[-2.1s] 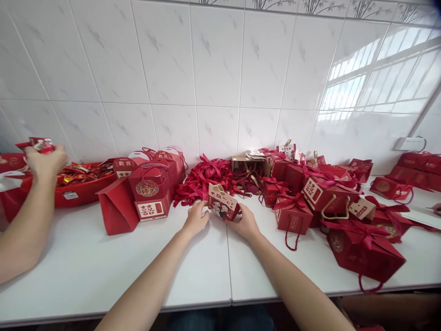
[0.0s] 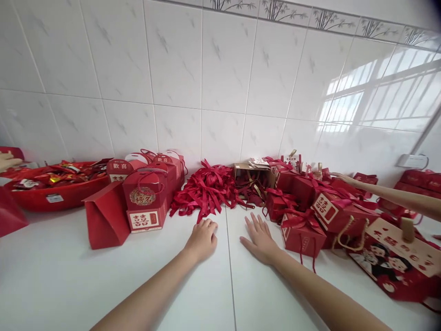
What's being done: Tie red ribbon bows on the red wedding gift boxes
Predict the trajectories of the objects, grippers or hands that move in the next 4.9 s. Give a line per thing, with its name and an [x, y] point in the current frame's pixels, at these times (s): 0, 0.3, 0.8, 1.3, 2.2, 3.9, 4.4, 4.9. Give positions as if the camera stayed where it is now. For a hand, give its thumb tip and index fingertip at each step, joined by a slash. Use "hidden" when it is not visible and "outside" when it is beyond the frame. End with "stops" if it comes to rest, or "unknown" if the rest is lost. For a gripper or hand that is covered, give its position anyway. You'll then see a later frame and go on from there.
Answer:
plain red gift box: [107, 217] [107, 217] [107, 217] [107, 217] [107, 217] [185, 218] [229, 220] [241, 233]
white wedding card with bride and groom: [259, 163] [259, 163] [259, 163] [255, 162] [225, 208] [241, 210] [264, 203] [243, 221]
left hand: [213, 235]/[220, 231] [220, 214]/[222, 210] [219, 207]/[218, 205] [219, 207]/[218, 206] [208, 216]/[210, 208] [169, 204]/[140, 180] [221, 198]/[221, 199] [233, 206]/[232, 210]
right hand: [242, 237]/[246, 218] [237, 202]/[241, 191] [244, 190]/[249, 186] [251, 168]/[256, 168] [235, 224]/[229, 215] [256, 209]/[257, 203] [277, 196]/[275, 194] unknown

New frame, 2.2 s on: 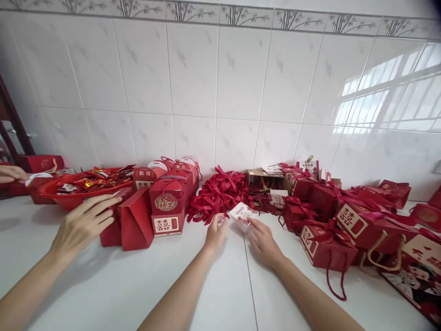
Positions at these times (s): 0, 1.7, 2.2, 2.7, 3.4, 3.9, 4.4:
plain red gift box: [136, 222] [208, 225] [246, 227] [259, 241] [257, 242] [229, 230] [230, 230]
white wedding card with bride and groom: [242, 214] [259, 217] [282, 211] [263, 229] [260, 230] [233, 219] [233, 219]
left hand: [225, 222]/[227, 214] [199, 213]/[173, 190] [240, 205]/[239, 206] [253, 214]/[251, 218] [252, 214]/[247, 216] [225, 206]/[219, 209] [227, 207]/[221, 210]
right hand: [253, 231]/[246, 222] [275, 217]/[275, 211] [297, 204]/[295, 202] unknown

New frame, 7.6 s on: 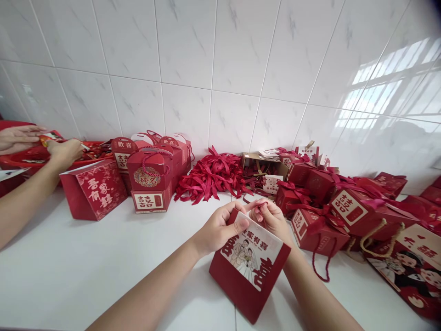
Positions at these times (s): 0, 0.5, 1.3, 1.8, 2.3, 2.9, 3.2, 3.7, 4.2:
plain red gift box: [249, 268] [234, 222] [240, 232] [240, 232] [239, 233] [248, 230] [252, 227] [256, 221] [255, 224]
white wedding card with bride and groom: [250, 254] [235, 212] [240, 223] [240, 222] [238, 224] [245, 220] [253, 216] [258, 211] [251, 220]
dark red handle strap: [252, 206] [252, 212] [246, 221] [246, 219] [245, 223] [252, 216] [257, 212] [256, 201] [249, 204]
left hand: [252, 220]/[244, 223] [229, 197]/[225, 200] [238, 203]/[232, 207] [238, 203]/[231, 208] [237, 204]/[230, 211] [251, 226]/[239, 204] [254, 230]/[249, 213] [238, 216]/[241, 220] [230, 192]/[228, 192]
right hand: [263, 203]/[257, 205] [271, 199]/[265, 199] [247, 208]/[241, 206] [247, 208]/[241, 206] [248, 211]/[240, 211] [252, 207]/[263, 212] [261, 200]/[269, 206] [264, 198]/[272, 205] [254, 208]/[265, 210]

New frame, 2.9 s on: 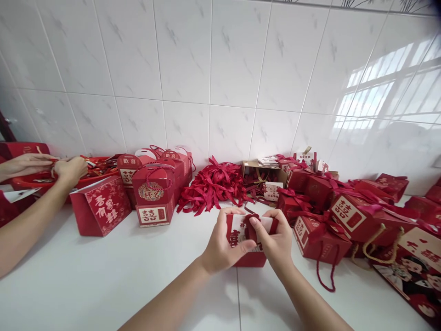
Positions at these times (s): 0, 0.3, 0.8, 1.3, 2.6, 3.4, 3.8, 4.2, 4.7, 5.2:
plain red gift box: [249, 241] [254, 237] [257, 232] [256, 235] [248, 233] [248, 238] stops
white wedding card with bride and groom: [247, 232] [254, 226] [258, 222] [253, 231] [247, 232] [248, 238] stops
dark red handle strap: [253, 227] [258, 223] [257, 211] [249, 216] [232, 224] [232, 228] [231, 230] [230, 230] [231, 229] [228, 231]
left hand: [253, 238]/[240, 215] [256, 241]/[251, 224] [240, 227]/[243, 231] [231, 205]/[229, 204] [236, 222]/[239, 218] [234, 225]/[239, 225] [237, 227]/[239, 229] [239, 229]/[242, 231] [239, 228]/[242, 233] [239, 238]/[241, 233]
right hand: [253, 218]/[263, 223] [261, 210]/[270, 216] [263, 209]/[272, 215] [255, 219]/[265, 220] [245, 236]/[253, 236] [245, 237]/[252, 239] [245, 238]/[253, 240] [244, 236]/[253, 238] stops

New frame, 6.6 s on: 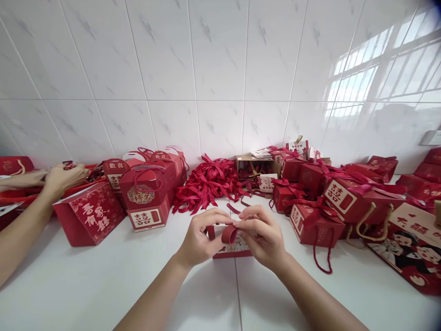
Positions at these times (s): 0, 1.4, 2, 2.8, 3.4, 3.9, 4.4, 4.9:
plain red gift box: [232, 242] [230, 226] [230, 220] [306, 190] [360, 169] hidden hidden hidden
white wedding card with bride and groom: [234, 242] [230, 215] [228, 210] [306, 187] [368, 169] hidden hidden hidden
dark red handle strap: [229, 234] [229, 200] [226, 195] hidden hidden hidden hidden hidden
dark red handle strap: [234, 209] [234, 209] [234, 209] [234, 209] [238, 203] [239, 203] [224, 219] [224, 216]
left hand: [229, 233]/[236, 228] [230, 226]/[223, 211] [226, 224]/[216, 203] [223, 218]/[221, 209] [229, 233]/[230, 225] [224, 228]/[221, 207] [218, 223]/[220, 222] [212, 218]/[215, 221]
right hand: [242, 229]/[233, 228] [242, 243]/[236, 216] [250, 244]/[244, 220] unknown

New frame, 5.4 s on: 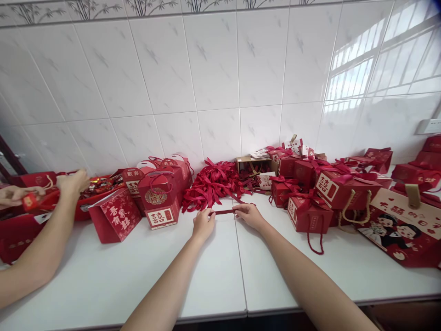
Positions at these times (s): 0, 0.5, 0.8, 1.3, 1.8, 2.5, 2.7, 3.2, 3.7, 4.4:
dark red handle strap: [225, 211] [239, 202] [244, 204] [244, 204] [244, 204] [244, 204] [244, 204] [244, 204] [244, 204] hidden
red floral gift box with gold characters: [116, 215] [116, 215] [116, 215] [116, 215] [116, 215] [116, 215] [116, 215] [116, 215] [166, 214] [238, 211]
left hand: [214, 214]/[217, 215] [218, 216]/[220, 220] [218, 217]/[220, 222] [220, 218]/[222, 223] [226, 220]/[225, 221] [216, 217]/[216, 210] [194, 207]/[188, 197] [126, 214]/[86, 224] unknown
right hand: [235, 212]/[232, 209] [246, 201]/[245, 201] [263, 194]/[263, 195] [256, 202]/[251, 199] [254, 188]/[254, 181] [256, 192]/[255, 188] [259, 195]/[257, 191] [261, 204]/[257, 203] [258, 201]/[256, 199] [247, 192]/[246, 190]

